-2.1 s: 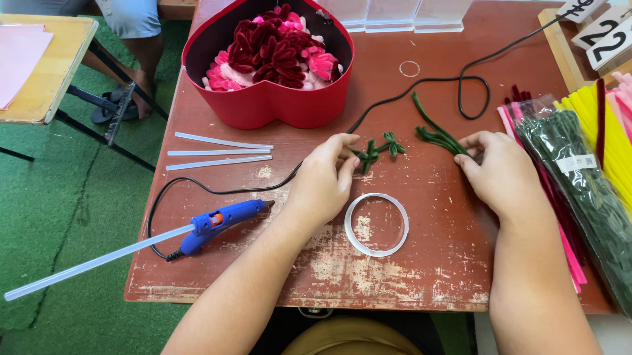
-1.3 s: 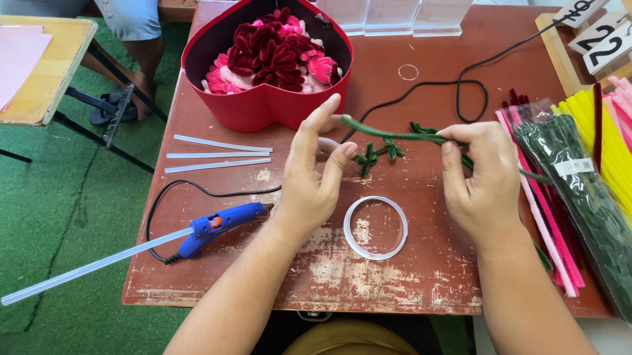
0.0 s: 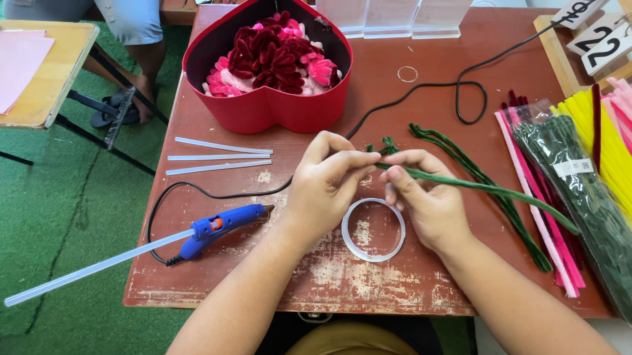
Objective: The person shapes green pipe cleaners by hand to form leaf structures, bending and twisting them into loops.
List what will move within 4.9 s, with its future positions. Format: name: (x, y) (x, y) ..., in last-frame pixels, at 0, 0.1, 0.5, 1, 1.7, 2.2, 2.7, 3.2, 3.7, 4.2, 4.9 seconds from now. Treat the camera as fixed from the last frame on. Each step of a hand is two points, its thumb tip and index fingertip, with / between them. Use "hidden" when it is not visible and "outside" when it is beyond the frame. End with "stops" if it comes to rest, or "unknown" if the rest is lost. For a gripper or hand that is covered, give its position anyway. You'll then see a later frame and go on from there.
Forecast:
green pipe cleaner: (479, 186) (485, 187) (496, 196) (490, 193) (488, 132) (487, 145) (483, 150) (484, 186) (438, 233) (399, 241) (410, 216)
left hand: (372, 163)/(375, 157) (376, 165)/(379, 158) (374, 166)/(380, 160) (377, 170)/(381, 169) (380, 184)/(378, 181) (395, 197)/(385, 189) (387, 194)/(374, 193) (378, 181)/(368, 186) (355, 165)/(347, 181) (363, 154)/(360, 155) (377, 171)/(378, 164)
right hand: (393, 168)/(388, 160) (396, 167)/(393, 161) (398, 163)/(395, 159) (397, 167)/(396, 164) (396, 164)/(393, 157) (394, 176)/(397, 168) (391, 179)/(396, 172) (389, 177)/(393, 168) (377, 191)/(369, 165) (383, 190)/(378, 171) (396, 172)/(393, 168)

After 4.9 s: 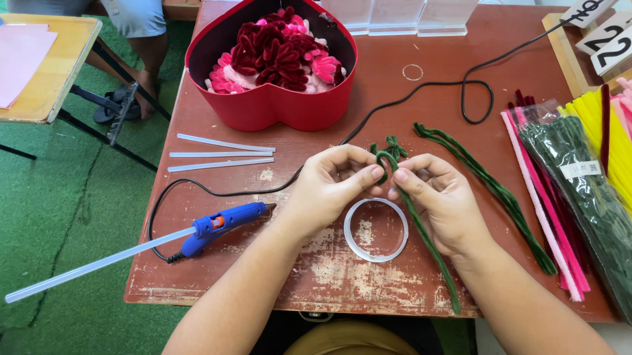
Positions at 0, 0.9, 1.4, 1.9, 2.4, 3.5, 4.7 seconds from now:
green pipe cleaner: (415, 217) (391, 226) (425, 251) (401, 254) (412, 239) (406, 246) (389, 225)
left hand: (382, 170)/(383, 163) (390, 178)/(389, 171) (381, 196)/(401, 207) (382, 212)/(371, 217) (397, 216)/(393, 196) (389, 208)/(384, 210) (379, 184)/(376, 193)
right hand: (400, 172)/(398, 167) (391, 186)/(388, 185) (400, 216)/(394, 223) (389, 218)/(389, 214) (397, 205)/(397, 209) (393, 213)/(392, 215) (390, 213)/(389, 220)

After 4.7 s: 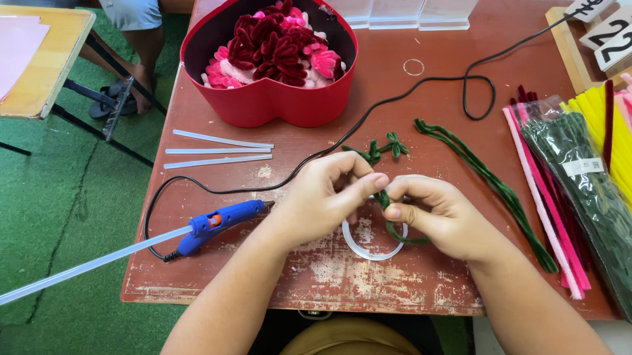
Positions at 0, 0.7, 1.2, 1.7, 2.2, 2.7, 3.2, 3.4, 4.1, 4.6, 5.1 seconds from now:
green pipe cleaner: (389, 223) (396, 238) (398, 225) (394, 172) (387, 170) (387, 178) (398, 176) (399, 174) (390, 193) (382, 198) (390, 198)
left hand: (379, 181)/(375, 190) (382, 189)/(388, 189) (369, 161)/(375, 159) (370, 152)/(372, 149) (388, 164)/(388, 165) (381, 181)/(366, 183) (386, 190)/(373, 193) (389, 191)/(377, 191) (390, 176)/(385, 182) (384, 187)/(375, 186) (374, 168)/(380, 154)
right hand: (389, 211)/(389, 218) (396, 213)/(391, 217) (389, 199)/(385, 178) (395, 180)/(397, 167) (388, 182)/(394, 168) (396, 178)/(395, 173) (398, 173)/(411, 174) (399, 173)/(416, 178) (392, 177)/(394, 168) (389, 182)/(391, 176) (395, 184)/(383, 185)

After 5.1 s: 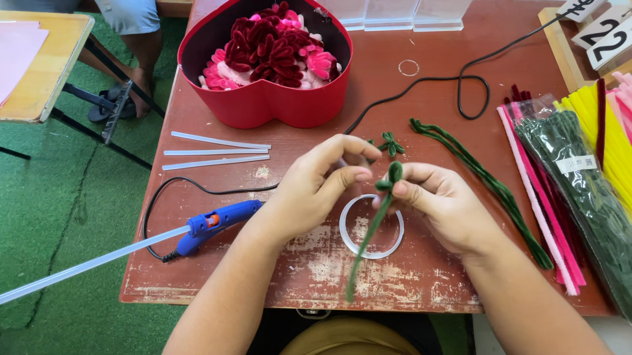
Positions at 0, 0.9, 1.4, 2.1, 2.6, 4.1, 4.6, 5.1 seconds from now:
green pipe cleaner: (386, 197) (402, 234) (392, 200) (399, 229) (382, 202) (387, 209) (390, 190) (389, 180)
left hand: (369, 167)/(375, 154) (381, 216)/(374, 219) (372, 197)/(368, 201) (378, 211)/(381, 214) (372, 191)/(370, 193) (379, 187)/(384, 188) (376, 178)/(382, 166) (376, 166)/(374, 175)
right hand: (391, 183)/(379, 184) (387, 223)/(382, 222) (384, 201)/(380, 191) (391, 212)/(386, 222) (381, 195)/(381, 191) (388, 202)/(382, 210) (397, 186)/(391, 187) (396, 183)/(388, 179)

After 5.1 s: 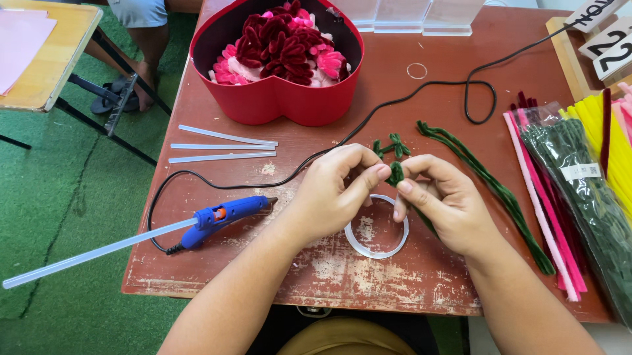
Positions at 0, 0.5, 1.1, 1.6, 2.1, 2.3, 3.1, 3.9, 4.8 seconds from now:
green pipe cleaner: (397, 179) (402, 168) (392, 163) (386, 169) (396, 170) (398, 170) (395, 160) (400, 163) (401, 187)
left hand: (385, 165)/(383, 174) (392, 167)/(392, 160) (383, 162)/(380, 164) (381, 160)/(374, 166) (391, 172)/(378, 178) (396, 176)/(382, 181) (386, 159)/(381, 167) (394, 169)/(390, 175) (385, 166)/(392, 156)
right hand: (403, 183)/(395, 179) (409, 167)/(402, 165) (396, 179)/(400, 166) (391, 184)/(398, 171) (409, 167)/(416, 162) (413, 164)/(424, 163) (402, 174)/(403, 155) (403, 174)/(409, 173) (403, 186)/(401, 182)

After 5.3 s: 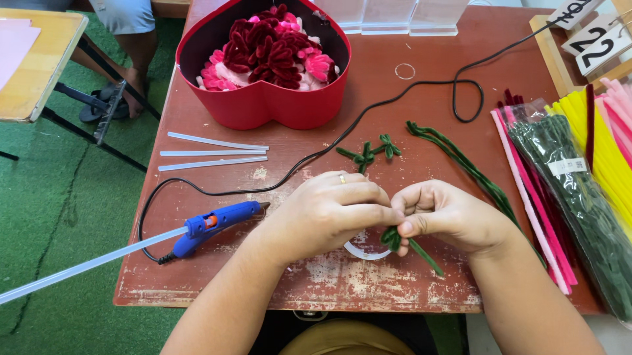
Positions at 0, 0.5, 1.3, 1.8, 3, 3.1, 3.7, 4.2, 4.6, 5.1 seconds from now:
green pipe cleaner: (396, 237) (388, 221) (389, 228) (389, 208) (383, 195) (387, 186) (382, 181) (381, 165) (381, 175) (390, 171)
left hand: (386, 213)/(396, 219) (364, 219)/(376, 217) (382, 215)/(392, 213) (370, 207)/(373, 210) (374, 170)/(377, 170) (376, 174)/(377, 167) (371, 175)/(372, 184) (376, 165)/(375, 163) (376, 177)/(371, 178) (382, 179)/(376, 179)
right hand: (398, 234)/(398, 229) (388, 231)/(391, 222) (393, 217)/(388, 220) (387, 216)/(394, 210) (388, 190)/(384, 190) (393, 184)/(389, 184) (388, 182)/(389, 177) (378, 186)/(394, 168) (394, 170)/(395, 167) (395, 167)/(407, 170)

